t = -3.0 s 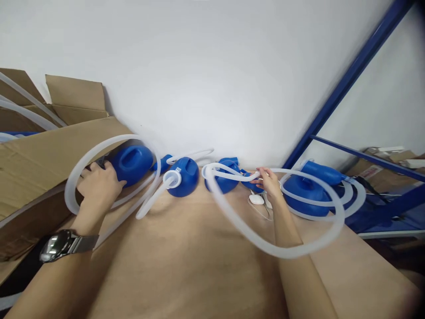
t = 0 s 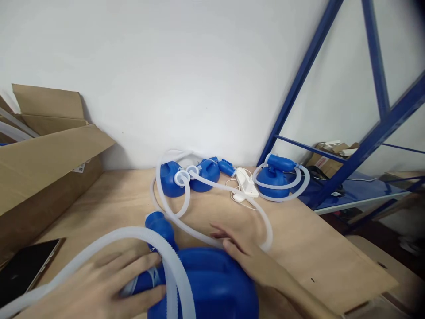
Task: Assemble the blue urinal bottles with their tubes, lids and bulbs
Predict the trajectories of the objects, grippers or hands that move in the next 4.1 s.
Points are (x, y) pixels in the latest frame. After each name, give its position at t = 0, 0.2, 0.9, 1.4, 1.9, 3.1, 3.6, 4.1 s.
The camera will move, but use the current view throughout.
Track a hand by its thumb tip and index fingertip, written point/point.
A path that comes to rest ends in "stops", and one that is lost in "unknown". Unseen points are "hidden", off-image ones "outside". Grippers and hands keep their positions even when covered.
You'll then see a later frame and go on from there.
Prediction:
blue urinal bottle: (209, 285) (204, 270) (201, 244) stops
blue bulb-shaped receiver: (159, 226) (155, 215) (155, 210) (161, 210) (166, 188) (175, 198) (169, 204) (172, 204)
translucent corrugated tube with lid: (139, 232) (149, 211) (197, 211) stops
small clear plastic cap: hidden hidden hidden hidden hidden (148, 176) (135, 176) (134, 205)
white plastic ring: hidden hidden hidden hidden hidden (154, 186) (145, 196) (149, 197)
left hand: (128, 277)/(158, 283) (139, 252)/(172, 255) unknown
right hand: (219, 235)/(209, 222) (208, 216)/(199, 215) (172, 207)/(167, 209) (170, 213)/(171, 215) (166, 208)/(170, 178) (182, 219)/(172, 192) (178, 228)/(167, 189) (185, 220)/(169, 189)

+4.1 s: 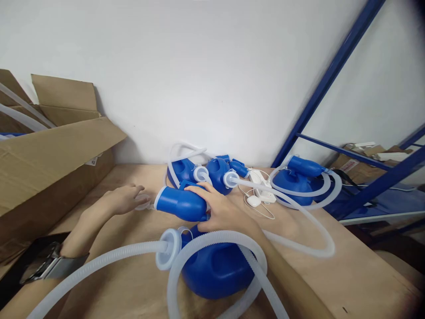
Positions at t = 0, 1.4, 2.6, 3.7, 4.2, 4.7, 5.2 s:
blue bulb-shaped receiver: (183, 205) (193, 184) (160, 176) (162, 178) (185, 202) (153, 178) (151, 208)
translucent corrugated tube with lid: (219, 237) (219, 237) (193, 194) (191, 204) (204, 220) (227, 212) (228, 225)
white plastic ring: (159, 198) (143, 201) hidden hidden hidden (154, 201) (154, 201)
left hand: (156, 194)/(147, 196) (149, 200)/(144, 206) (164, 183)/(154, 160) (165, 194)/(158, 164) (185, 211)/(190, 180) (148, 163)/(153, 172) (154, 211)/(152, 198)
right hand: (198, 225)/(181, 190) (203, 203)/(196, 168) (201, 193)/(203, 200) (219, 165)/(212, 175) (249, 147)/(243, 179) (312, 141)/(306, 166) (272, 156)/(243, 171)

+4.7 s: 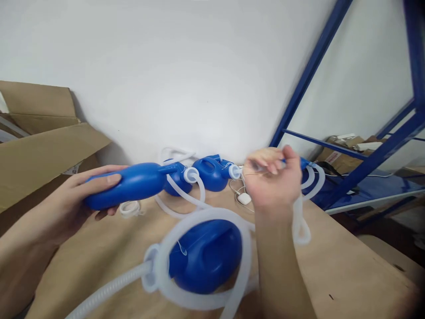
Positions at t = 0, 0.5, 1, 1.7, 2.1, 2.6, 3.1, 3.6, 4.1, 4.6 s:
blue urinal bottle: (206, 255) (206, 255) (206, 255) (210, 262) (211, 262) (210, 261) (209, 260) (208, 260) (207, 253) (208, 242)
blue bulb-shaped receiver: (129, 184) (134, 216) (137, 219) stops
translucent corrugated tube with lid: (209, 214) (214, 225) (209, 238) (203, 239) (198, 235) (198, 235) (198, 234) (197, 235) (197, 229) (200, 217)
white plastic ring: hidden hidden hidden hidden hidden hidden hidden hidden (153, 246) (162, 224)
left hand: (122, 170)/(132, 178) (137, 218)/(137, 204) (146, 219)/(152, 211) unknown
right hand: (284, 138)/(282, 162) (254, 154)/(227, 171) (216, 268)/(177, 226) (199, 265)/(201, 229) (196, 257)/(195, 231) (192, 258)/(190, 231) (191, 257)/(183, 231) (189, 259)/(179, 235) (189, 248)/(178, 229) (193, 233)/(187, 211)

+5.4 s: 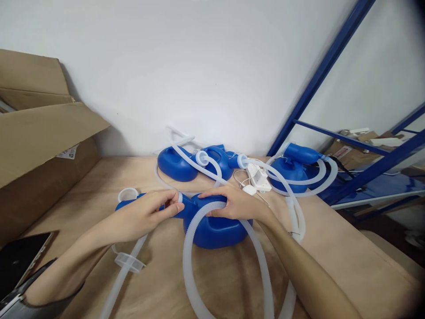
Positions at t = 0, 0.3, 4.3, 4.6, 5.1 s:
blue urinal bottle: (214, 226) (215, 226) (228, 207) stops
blue bulb-shaped receiver: (127, 204) (127, 204) (147, 209) (147, 210) (150, 211)
white plastic ring: (179, 200) (179, 200) (157, 237) stops
left hand: (184, 203)/(171, 213) (187, 202)/(169, 213) (147, 216)/(150, 202) (149, 214)/(151, 203) (150, 215)/(155, 202)

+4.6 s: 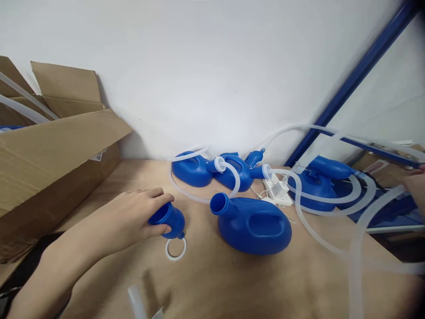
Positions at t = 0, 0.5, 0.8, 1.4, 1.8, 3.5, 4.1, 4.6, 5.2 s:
blue bulb-shaped receiver: (168, 220) (171, 221) (172, 223) (169, 218) (167, 208) (213, 251) (217, 236) (217, 238) (217, 240)
translucent corrugated tube with lid: hidden hidden (329, 161) (338, 193) (317, 212) stops
white plastic ring: (175, 248) (175, 248) (175, 248) (175, 248) (175, 248) hidden (196, 237) (189, 237) (189, 245)
left hand: (168, 223)/(170, 210) (169, 224)/(173, 210) (169, 225)/(174, 212) (167, 222)/(172, 206) (167, 213)/(172, 195) unknown

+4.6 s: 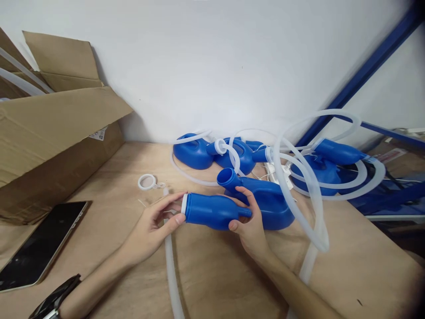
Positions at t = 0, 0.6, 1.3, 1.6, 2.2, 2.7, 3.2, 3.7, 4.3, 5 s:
blue urinal bottle: (266, 203) (266, 203) (266, 203) (266, 203) (266, 203) (266, 203) (266, 203) (266, 203) (254, 201) (228, 205)
blue bulb-shaped receiver: (212, 212) (213, 212) (212, 217) (213, 218) (212, 221) (211, 218) (208, 221) (145, 186) (129, 189) (124, 197)
white plastic ring: (185, 206) (183, 213) (187, 219) (188, 222) (190, 224) (193, 223) (190, 227) (123, 179) hidden hidden
left hand: (185, 213)/(189, 194) (186, 225)/(187, 195) (187, 231)/(186, 201) (189, 234)/(187, 203) (192, 240)/(191, 206) (189, 233)/(193, 207) (185, 234)/(193, 214) (124, 171)/(128, 172) (116, 170)/(115, 173) (98, 166)/(101, 169)
right hand: (227, 223)/(233, 190) (228, 214)/(231, 203) (206, 230)/(214, 203) (206, 231)/(215, 205) (204, 233)/(211, 208) (206, 224)/(211, 203) (204, 225)/(210, 199) (220, 218)/(215, 207) (235, 196)/(237, 180) (232, 196)/(244, 173)

